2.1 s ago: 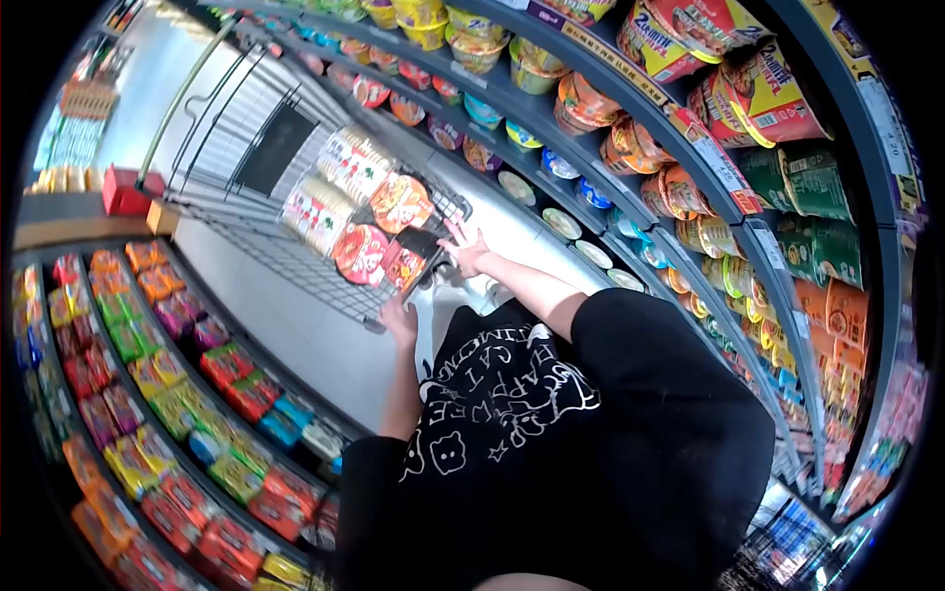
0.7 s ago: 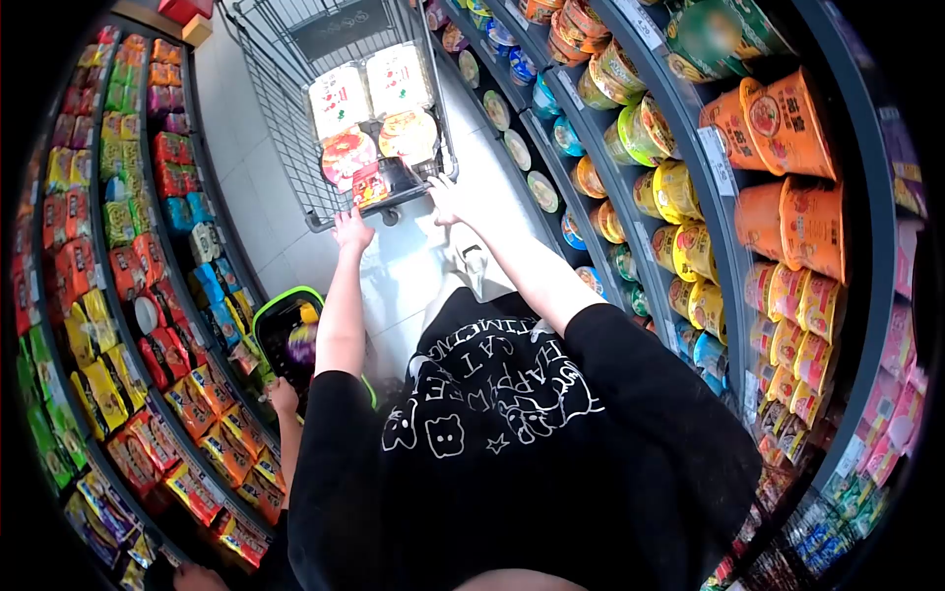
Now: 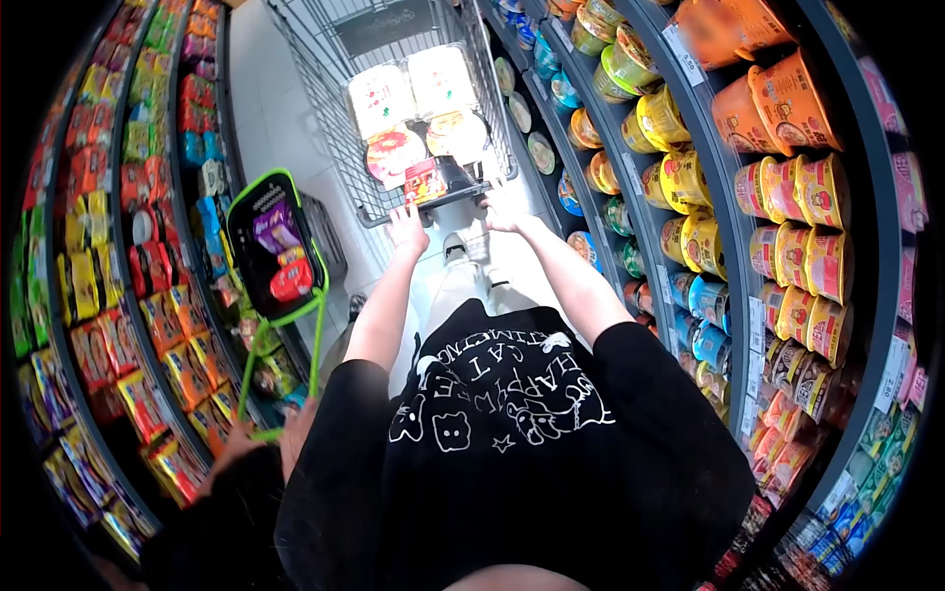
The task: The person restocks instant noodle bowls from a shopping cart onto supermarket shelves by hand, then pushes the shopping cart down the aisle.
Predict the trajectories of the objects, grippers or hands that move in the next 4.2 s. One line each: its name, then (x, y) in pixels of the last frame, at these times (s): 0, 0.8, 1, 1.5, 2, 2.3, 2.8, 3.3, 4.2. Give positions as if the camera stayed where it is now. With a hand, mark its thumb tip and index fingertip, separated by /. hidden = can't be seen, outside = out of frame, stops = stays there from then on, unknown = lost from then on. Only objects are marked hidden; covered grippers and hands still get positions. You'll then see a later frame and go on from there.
wire shopping cart: (406, 103) (458, 243) (482, 269) (521, 335) (552, 455) (551, 448) (562, 514) (567, 524) (588, 570)
left hand: (422, 235)/(408, 204) (511, 372)/(506, 340) (519, 397)/(522, 376) (420, 449)/(426, 439) (391, 421)/(390, 413) (499, 388)/(510, 357) (556, 478)/(582, 462) (540, 560)/(562, 567) (564, 583)/(568, 580)
right hand: (487, 228)/(483, 204) (556, 345)/(555, 337) (518, 381)/(521, 368) (531, 439)/(533, 435) (547, 485)/(553, 481) (511, 476)/(515, 472) (528, 519)/(526, 516) (536, 549)/(545, 553) (542, 587)/(545, 581)

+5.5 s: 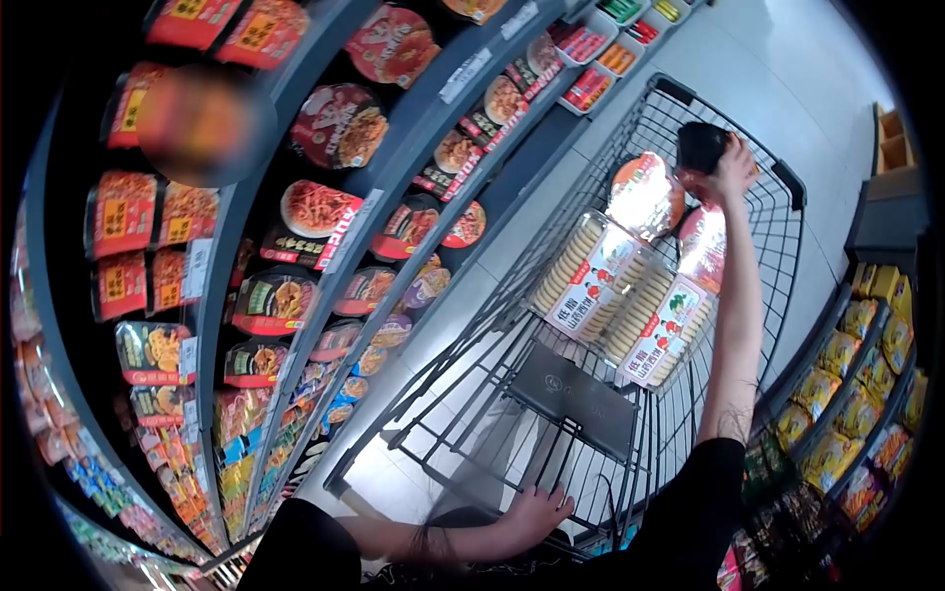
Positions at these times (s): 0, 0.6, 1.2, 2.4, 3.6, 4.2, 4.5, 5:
wire shopping cart: (605, 318) (597, 390) (597, 390) (677, 243) (775, 125) (793, 110) (799, 111) (813, 138)
black instant meal bowl with red lid: (712, 155) (674, 326) (536, 534) (386, 86) (343, 114) (343, 114) hidden hidden
left hand: (543, 518)/(568, 497) (518, 417)/(512, 381) (448, 528)/(492, 475) (362, 110)/(359, 106) (342, 162)/(324, 130) (577, 90)/(569, 46) (685, 31)/(707, 13) (711, 45)/(720, 43)
right hand: (699, 177)/(732, 135) (687, 374)/(722, 338) outside/(658, 511) (663, 363)/(649, 386) (807, 160)/(810, 150) (720, 94)/(744, 71) (755, 124)/(766, 120) (795, 197)/(798, 191)

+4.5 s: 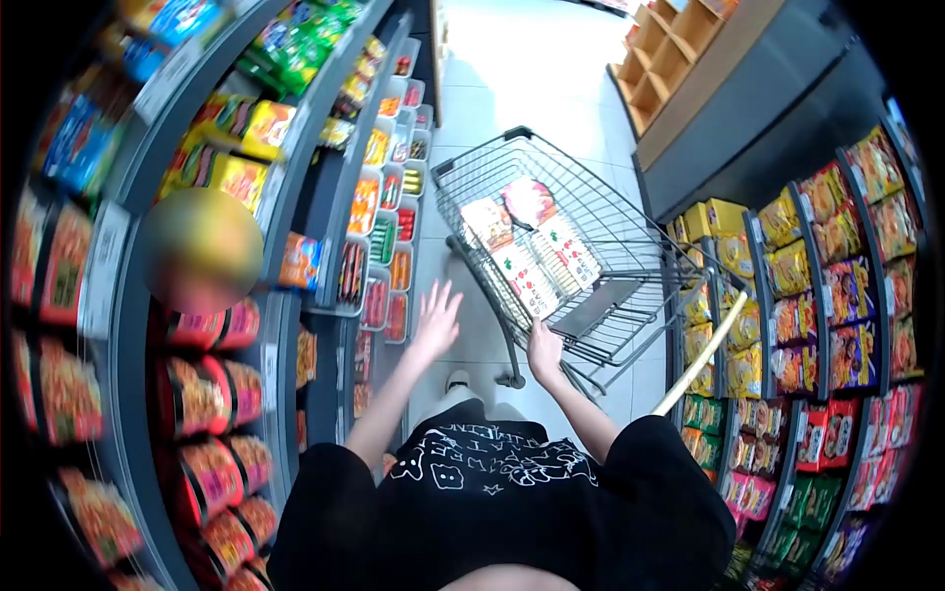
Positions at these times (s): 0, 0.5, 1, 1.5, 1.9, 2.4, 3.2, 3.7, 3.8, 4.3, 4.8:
wire shopping cart: (561, 266) (581, 253) (581, 195) (574, 153) (553, 128) (520, 116) (498, 121) (498, 140) (502, 140) (502, 146) (500, 153)
left hand: (454, 325)/(459, 294) (471, 261)/(476, 249) (528, 267)/(535, 242) (518, 213)/(525, 202) (511, 194)/(514, 175) (466, 184)/(457, 168) (477, 269)/(462, 270) (497, 210)/(473, 215) (506, 213)/(480, 216) (407, 195)/(395, 192) (360, 209)/(350, 209)
right hand: (534, 334)/(540, 320) (591, 335)/(591, 327) (655, 247)/(666, 224) (570, 225)/(591, 220) (567, 212)/(576, 212) (535, 194)/(538, 181) (525, 199)/(539, 198) (515, 245)/(522, 240) (522, 243)/(527, 240) (503, 185)/(498, 189) (538, 176)/(533, 178)

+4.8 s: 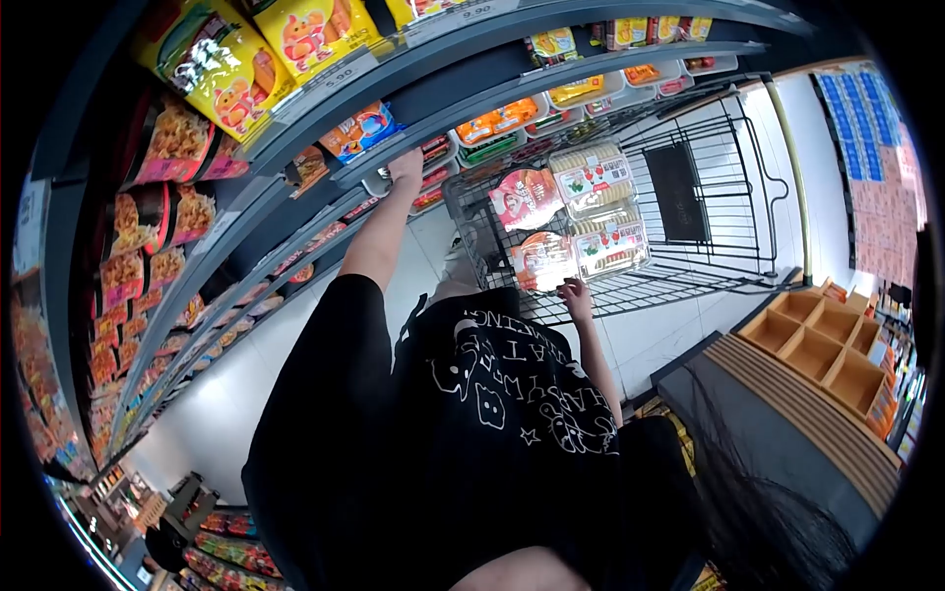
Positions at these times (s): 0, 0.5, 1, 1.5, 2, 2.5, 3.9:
dark wrapped sausage stick: hidden hidden (538, 313) (593, 247) (582, 248) (642, 255) hidden
dark wrapped sausage stick: hidden hidden (520, 283) (454, 352) (448, 368) (580, 283) (641, 217)
left hand: (411, 149)/(408, 139) (410, 163)/(402, 155) (532, 291)/(527, 297) (472, 356)/(474, 358) (467, 371)/(469, 372) (570, 319)/(563, 310) (601, 322)/(593, 313)
right hand: (563, 285)/(563, 277) (557, 282)/(558, 274) (524, 291)/(517, 302) (591, 252)/(611, 235) (563, 261)/(589, 237) (572, 300)/(562, 297) (636, 245)/(632, 222)

